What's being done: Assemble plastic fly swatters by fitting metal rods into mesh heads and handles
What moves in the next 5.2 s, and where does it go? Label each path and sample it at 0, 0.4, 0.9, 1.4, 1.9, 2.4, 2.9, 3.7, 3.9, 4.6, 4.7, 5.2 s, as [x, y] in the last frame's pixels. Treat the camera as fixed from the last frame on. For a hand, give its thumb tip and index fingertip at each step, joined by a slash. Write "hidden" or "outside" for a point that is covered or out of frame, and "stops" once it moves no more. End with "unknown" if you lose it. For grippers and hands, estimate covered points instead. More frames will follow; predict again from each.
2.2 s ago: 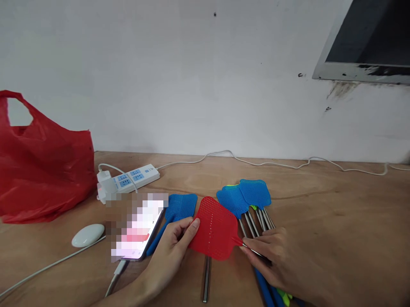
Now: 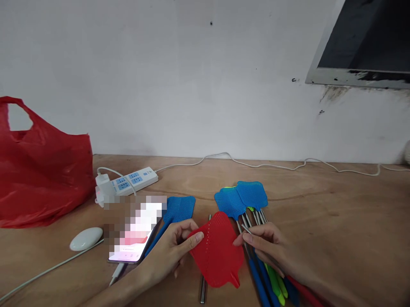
red mesh swatter head: [217, 249] [216, 224] [189, 207] [191, 210] stops
red handle grip: [305, 293] [299, 288] [300, 289] [292, 286] [242, 275] [206, 244] [211, 250] [180, 235] [171, 232] [166, 236] [165, 237] [161, 241]
telescopic metal rod: [263, 244] [266, 246] [268, 242] [272, 243] [255, 231] [241, 228] [242, 232] [263, 251] [262, 253] [246, 245] [238, 244] [226, 241]
left hand: [208, 232]/[198, 245] [208, 238]/[205, 226] [183, 211]/[182, 201] [188, 223]/[191, 215] [193, 226]/[196, 222] [210, 253]/[206, 254] [207, 251]/[199, 274] [179, 235]/[177, 237] [171, 231]/[166, 233] [193, 238]/[188, 249] [195, 236]/[189, 250] [208, 254]/[202, 269]
right hand: [243, 229]/[235, 244] [245, 223]/[228, 231] [249, 219]/[236, 229] [252, 208]/[258, 245] [255, 207]/[250, 224] [250, 216]/[239, 224] [252, 219]/[244, 225] [257, 210]/[259, 233] [255, 212]/[259, 235] [259, 208]/[255, 224] [256, 211]/[252, 218] [243, 228]/[237, 225]

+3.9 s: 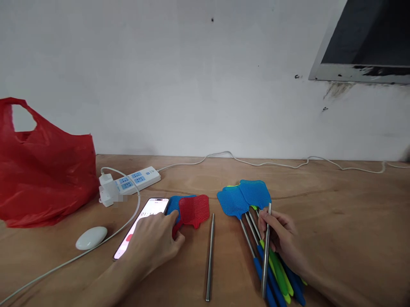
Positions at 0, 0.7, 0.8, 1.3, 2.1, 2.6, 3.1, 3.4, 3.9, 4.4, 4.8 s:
red handle grip: [176, 230] [170, 235] [169, 236] [165, 239] stops
telescopic metal rod: [266, 251] [251, 243] [243, 243] [230, 239] [232, 232] [227, 228] [221, 226] [218, 231] [217, 234] [211, 243] [199, 249]
left hand: [174, 229]/[170, 231] [197, 237]/[192, 247] [199, 234]/[193, 248] [213, 252]/[207, 267] [212, 244]/[206, 267] [211, 243]/[203, 261] [209, 238]/[204, 256] [210, 241]/[207, 258] [212, 247]/[206, 264] [212, 246]/[190, 265] [202, 247]/[187, 265]
right hand: [259, 210]/[263, 233] [263, 207]/[259, 222] [261, 209]/[256, 216] [247, 227]/[241, 223] [260, 212]/[257, 217] [261, 207]/[258, 206] [259, 209]/[251, 201] [251, 223]/[240, 208] [251, 234]/[239, 213] [252, 217]/[240, 213] [250, 222]/[243, 227]

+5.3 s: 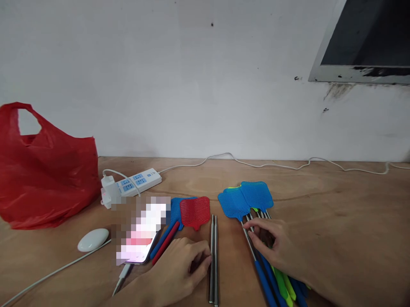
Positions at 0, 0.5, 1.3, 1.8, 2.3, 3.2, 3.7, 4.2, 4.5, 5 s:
blue mesh swatter head: [234, 203] [234, 203] [243, 189] [266, 189] [241, 192] [216, 231] [191, 205] [190, 214] [195, 211] [195, 210]
blue handle grip: [265, 283] [265, 283] [273, 276] [250, 275] [302, 284] [309, 288] [313, 290] [309, 287] [314, 282] [254, 275]
telescopic metal rod: [249, 243] [249, 243] [257, 229] [258, 229] [272, 236] [255, 253] [261, 237] [262, 238] [278, 236] [264, 227]
left hand: [211, 259]/[204, 272] [209, 259]/[208, 268] [208, 256]/[209, 259] [209, 256]/[209, 261] [205, 241]/[205, 251] [208, 226]/[205, 216] [183, 202]/[181, 197] [181, 200]/[180, 192] [198, 227]/[203, 221] [199, 232]/[205, 222]
right hand: [248, 231]/[243, 231] [252, 245]/[241, 236] [253, 221]/[257, 215] [259, 207]/[255, 217] [257, 213]/[258, 228] [241, 249]/[263, 269] [249, 227]/[256, 249] [249, 224]/[254, 246] [258, 209]/[260, 230] [264, 204]/[261, 218]

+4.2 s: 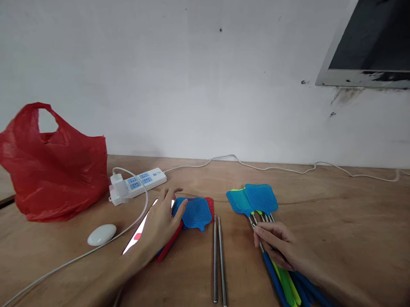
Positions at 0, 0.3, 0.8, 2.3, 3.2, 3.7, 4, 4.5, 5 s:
blue handle grip: [314, 291] [319, 286] [258, 276] [210, 252] [221, 254] [205, 236] [192, 233] [185, 239] [186, 235]
telescopic metal rod: [266, 240] [283, 239] [269, 229] [244, 248] [241, 248] [252, 208] [250, 211] [249, 215] [241, 234]
left hand: [187, 199]/[185, 191] [203, 227]/[208, 221] [203, 232]/[209, 223] [217, 257]/[211, 261] [219, 248]/[211, 269] [211, 237]/[203, 252] [195, 229]/[194, 229] [184, 234]/[187, 233] [211, 245]/[213, 237]
right hand: [254, 226]/[258, 248] [263, 211]/[265, 233] [269, 207]/[266, 221] [250, 249]/[244, 243] [262, 245]/[244, 240] [270, 215]/[263, 211] [265, 219]/[258, 214] [263, 220]/[257, 216] [257, 234]/[252, 231]

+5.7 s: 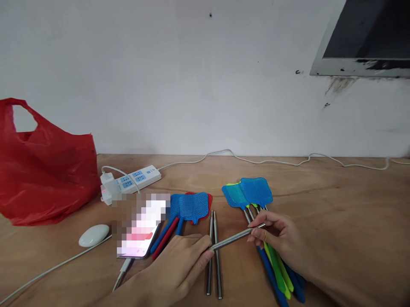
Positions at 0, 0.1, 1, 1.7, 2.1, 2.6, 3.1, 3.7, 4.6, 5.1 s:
telescopic metal rod: [218, 257] [218, 257] [218, 257] [218, 257] [218, 257] [218, 257] [218, 257] [218, 257] [219, 257] [227, 259]
telescopic metal rod: [233, 239] [233, 238] [226, 224] [223, 217] [219, 223] [217, 225] [197, 226] [210, 249] [211, 248] [211, 251]
left hand: [213, 252]/[206, 270] [213, 253]/[203, 273] [202, 240]/[196, 255] [202, 235]/[200, 249] [204, 241]/[202, 254] [206, 241]/[204, 254] [190, 233]/[186, 244] [206, 254]/[200, 264] [216, 297]/[221, 245] [198, 262]/[225, 248]
right hand: [249, 229]/[250, 230] [252, 226]/[253, 229] [260, 205]/[259, 203] [253, 214]/[251, 197] [251, 244]/[242, 209] [247, 237]/[239, 207] [255, 214]/[249, 219] [251, 223]/[245, 228] stops

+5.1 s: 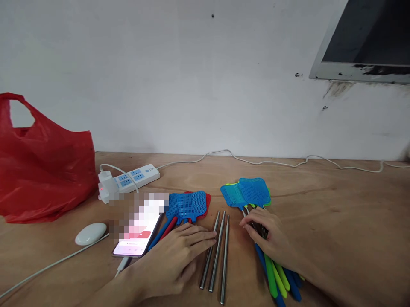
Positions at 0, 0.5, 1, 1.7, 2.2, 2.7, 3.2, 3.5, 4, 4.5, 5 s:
telescopic metal rod: [217, 252] [226, 250] [226, 250] [226, 250] [226, 250] [226, 250] [219, 254] [232, 254] [229, 255] [227, 254] [226, 250]
telescopic metal rod: [225, 258] [246, 259] [246, 259] [246, 259] [246, 259] [246, 259] [246, 259] [244, 259] [234, 257] [231, 255] [230, 250]
telescopic metal rod: [209, 251] [204, 260] [212, 273] [186, 219] [177, 223] [191, 254] [214, 243] [218, 245] [224, 253] [222, 252] [222, 250]
left hand: [196, 261]/[223, 248] [203, 261]/[206, 266] [208, 262]/[209, 271] [190, 209]/[194, 217] [196, 203]/[171, 230] [216, 255]/[192, 270] [202, 251]/[220, 247] [204, 257]/[228, 245] [210, 265]/[231, 255] [210, 256]/[232, 245] [214, 266]/[229, 245]
right hand: [248, 224]/[242, 229] [248, 224]/[242, 229] [245, 220]/[243, 231] [245, 223]/[243, 234] [244, 223]/[244, 235] [242, 225]/[242, 236] [243, 226]/[241, 236] [242, 242]/[239, 240] [243, 269]/[234, 253] [236, 302]/[237, 267] [229, 290]/[234, 260]

